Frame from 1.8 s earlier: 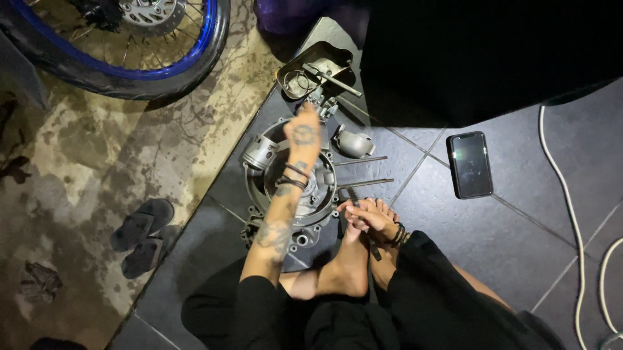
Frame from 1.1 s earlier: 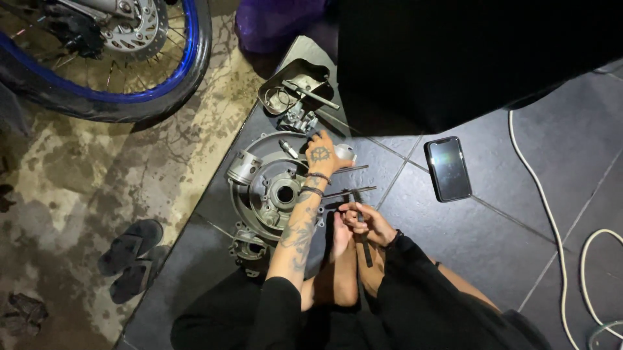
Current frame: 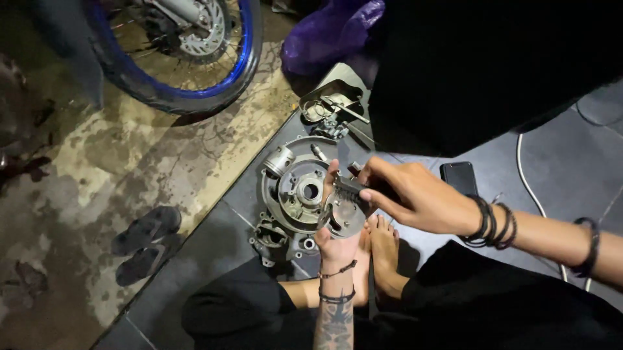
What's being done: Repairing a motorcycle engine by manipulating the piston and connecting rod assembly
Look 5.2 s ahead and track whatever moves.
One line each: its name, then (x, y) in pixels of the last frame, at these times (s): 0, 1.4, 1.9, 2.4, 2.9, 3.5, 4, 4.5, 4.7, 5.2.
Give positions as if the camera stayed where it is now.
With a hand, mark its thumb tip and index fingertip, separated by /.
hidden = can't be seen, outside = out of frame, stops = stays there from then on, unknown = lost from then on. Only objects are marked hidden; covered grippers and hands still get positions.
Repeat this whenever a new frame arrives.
gray metal gear selector housing: (345, 209) (328, 245) (330, 242) (327, 241) (319, 238) (326, 238) (329, 240) (331, 239) (334, 246) (334, 239)
small black wire brush: (375, 194) (368, 242) (370, 261) (364, 267) (364, 251) (363, 264) (363, 255) (367, 251) (374, 237) (365, 234)
left hand: (322, 230)/(331, 163) (315, 293)/(318, 193) (317, 292)/(315, 190) (318, 292)/(312, 192) (307, 284)/(295, 193) (316, 291)/(309, 195) (330, 292)/(308, 195) (339, 288)/(309, 194) (333, 267)/(317, 198) (340, 274)/(322, 191)
right hand: (361, 198)/(363, 186) (362, 249)/(365, 241) (361, 272)/(356, 262) (359, 276)/(360, 266) (358, 262)/(358, 254) (356, 275)/(362, 265) (356, 264)/(360, 255) (358, 260)/(364, 251) (363, 245)/(364, 240) (358, 243)/(366, 237)

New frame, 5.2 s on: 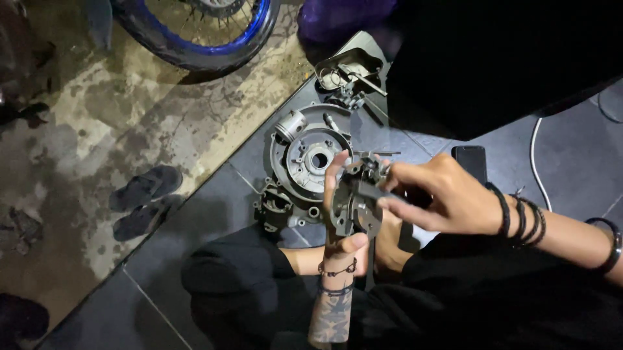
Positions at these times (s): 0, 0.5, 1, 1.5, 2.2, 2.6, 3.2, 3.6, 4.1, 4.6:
gray metal gear selector housing: (356, 200) (349, 201) (343, 201) (343, 201) (344, 203) (351, 203) (348, 204) (341, 206) (344, 209) (353, 211)
small black wire brush: (391, 196) (390, 206) (392, 213) (385, 237) (385, 201) (387, 233) (388, 231) (385, 207) (387, 233) (394, 211)
left hand: (363, 233)/(346, 153) (344, 232)/(338, 157) (334, 234)/(332, 159) (321, 240)/(335, 158) (331, 246)/(334, 160) (339, 244)/(344, 162) (340, 245)/(338, 163) (338, 258)/(328, 165) (333, 256)/(329, 169) (349, 253)/(334, 163)
right hand: (383, 205)/(391, 200) (379, 217)/(385, 208) (380, 223)/(371, 212) (375, 246)/(382, 243) (378, 209)/(386, 207) (377, 241)/(386, 237) (376, 238)/(386, 233) (374, 215)/(381, 209) (379, 241)/(384, 235) (380, 213)/(390, 212)

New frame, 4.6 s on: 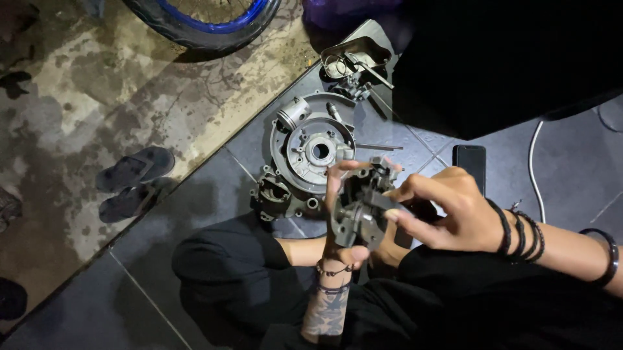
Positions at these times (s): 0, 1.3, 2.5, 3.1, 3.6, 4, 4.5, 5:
gray metal gear selector housing: (361, 206) (355, 199) (346, 194) (343, 198) (353, 209) (349, 209) stops
small black wire brush: (405, 208) (400, 200) (392, 195) (397, 207) (407, 172) (403, 193) (402, 206) (401, 192)
left hand: (356, 249)/(343, 155) (362, 234)/(343, 156) (334, 230)/(331, 157) (328, 239)/(332, 160) (348, 247)/(342, 169) (344, 242)/(346, 180) (332, 242)/(346, 181) (325, 233)/(346, 174)
right hand: (390, 210)/(400, 208) (387, 206)/(393, 201) (383, 203)/(388, 198) (381, 215)/(384, 212) (402, 180)/(403, 180) (404, 205)/(398, 198) (395, 211)/(395, 206) (388, 194)/(386, 184)

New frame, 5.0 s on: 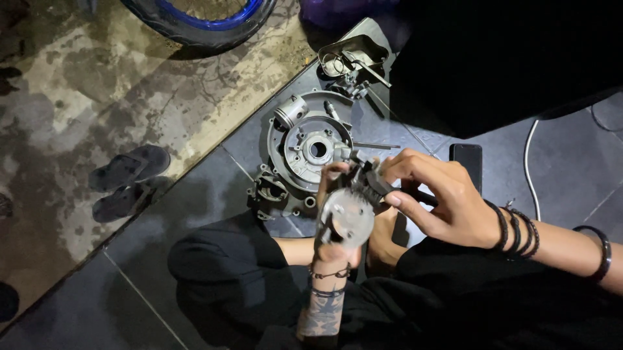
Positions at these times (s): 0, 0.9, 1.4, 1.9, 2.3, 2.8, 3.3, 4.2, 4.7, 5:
gray metal gear selector housing: (348, 207) (348, 205) (352, 201) (354, 199) (354, 200) (360, 204) (351, 202) (344, 195) (350, 198) (347, 203)
small black wire brush: (401, 192) (408, 199) (404, 194) (404, 197) (403, 197) (409, 197) (400, 201) (404, 206) (410, 216) (413, 184)
left hand: (325, 234)/(345, 174) (354, 249)/(344, 177) (362, 243)/(350, 171) (362, 237)/(352, 168) (376, 237)/(340, 186) (384, 237)/(361, 176) (364, 242)/(352, 176) (341, 251)/(340, 164) (346, 255)/(351, 173) (360, 254)/(346, 172)
right hand: (388, 195)/(386, 184) (392, 207)/(390, 199) (386, 199)/(394, 193) (387, 208)/(388, 198) (383, 206)/(393, 204) (387, 207)/(396, 202) (384, 211)/(389, 205) (390, 217)/(394, 210) (398, 231)/(393, 219) (397, 198)/(398, 186)

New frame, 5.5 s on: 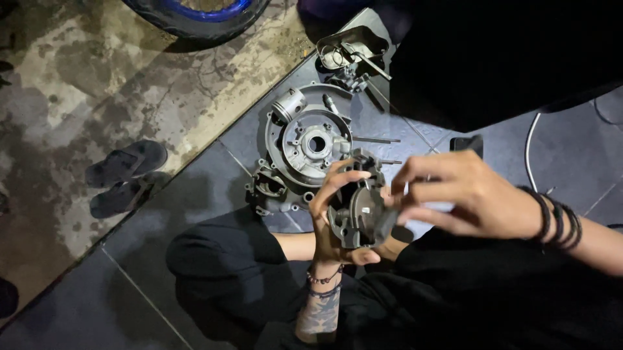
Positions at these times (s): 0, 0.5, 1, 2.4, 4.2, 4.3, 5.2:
gray metal gear selector housing: (356, 204) (360, 202) (358, 199) (322, 186) (351, 222) (356, 223) (353, 207)
small black wire brush: (395, 214) (416, 192) (415, 198) (414, 183) (414, 178) (413, 198) (432, 173)
left hand: (373, 257)/(364, 179) (388, 249)/(363, 173) (382, 245)/(359, 169) (290, 215)/(328, 164) (345, 196)/(362, 181) (372, 194)/(348, 192) (360, 203)/(338, 181)
right hand: (399, 219)/(393, 211) (399, 202)/(397, 189) (396, 212)/(396, 198) (402, 187)/(401, 184) (422, 179)/(416, 177) (409, 203)/(411, 187) (419, 179)/(423, 169)

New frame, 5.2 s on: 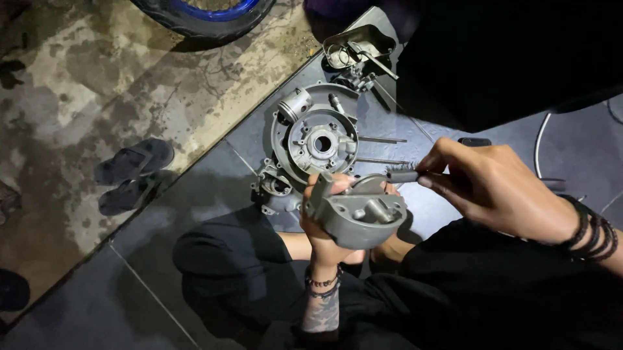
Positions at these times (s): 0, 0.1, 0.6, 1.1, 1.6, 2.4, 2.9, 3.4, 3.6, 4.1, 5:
gray metal gear selector housing: (357, 212) (359, 215) (366, 235) (359, 219) (346, 210) (352, 226) (344, 210) (347, 209) (350, 207) (359, 208) (308, 209)
small black wire brush: (438, 178) (438, 173) (445, 169) (430, 205) (431, 204) (424, 218) (416, 213) (405, 218) (396, 231) (412, 225) (387, 235)
left hand: (364, 207)/(342, 185) (366, 210)/(342, 187) (380, 217)/(366, 202) (356, 226)/(352, 194) (352, 242)/(335, 188) (379, 263)/(356, 195) (339, 247)/(319, 166) (366, 197)/(326, 188) (347, 231)/(336, 181) (346, 226)/(340, 179) (273, 223)/(289, 191)
right hand: (424, 184)/(428, 174) (425, 179)/(428, 169) (430, 176)/(445, 169) (420, 212)/(419, 208) (408, 217)/(414, 214) (408, 236)/(425, 226) (415, 231)/(407, 201) (458, 230)/(385, 218) (466, 223)/(386, 220) (444, 233)/(382, 217) (403, 242)/(390, 237)

